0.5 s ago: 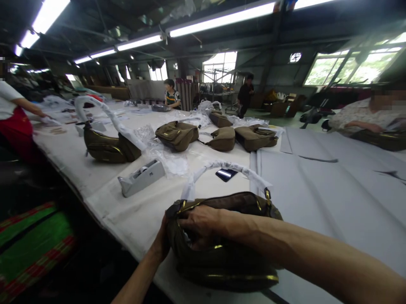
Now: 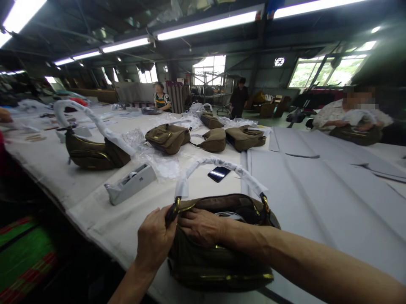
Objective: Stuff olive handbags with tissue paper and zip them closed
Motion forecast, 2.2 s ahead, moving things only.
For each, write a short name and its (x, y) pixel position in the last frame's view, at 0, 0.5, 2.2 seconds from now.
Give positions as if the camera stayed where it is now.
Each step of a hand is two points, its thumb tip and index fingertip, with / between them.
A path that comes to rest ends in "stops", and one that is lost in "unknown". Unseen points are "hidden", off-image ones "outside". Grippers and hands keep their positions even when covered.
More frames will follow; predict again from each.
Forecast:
olive handbag with wrapped handle: (222, 245) (214, 257) (183, 246)
crumpled tissue paper wad: (227, 218) (195, 246) (201, 237)
left hand: (175, 212)/(176, 207) (171, 229)/(165, 213) (198, 244)/(204, 233)
right hand: (184, 242)/(179, 235) (209, 230)/(205, 231) (264, 227)/(259, 213)

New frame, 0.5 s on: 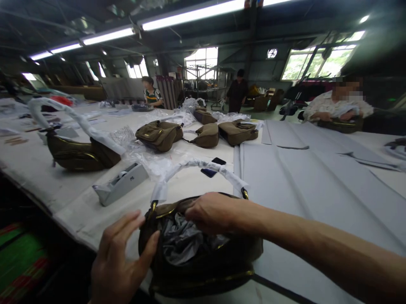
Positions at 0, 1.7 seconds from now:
olive handbag with wrapped handle: (202, 249) (174, 241)
crumpled tissue paper wad: (183, 241) (192, 231)
left hand: (156, 226)/(149, 211) (188, 238)/(195, 227)
right hand: (197, 224)/(193, 225) (251, 218)/(247, 205)

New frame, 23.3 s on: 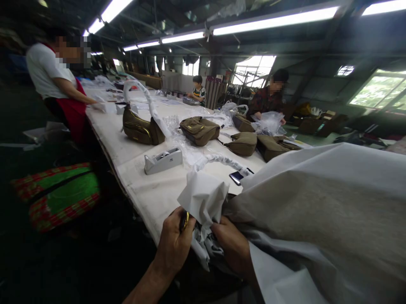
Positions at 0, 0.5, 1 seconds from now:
olive handbag with wrapped handle: (213, 258) (187, 253) (190, 256)
left hand: (193, 214)/(196, 219) (160, 215)/(175, 206) (168, 215)/(179, 203)

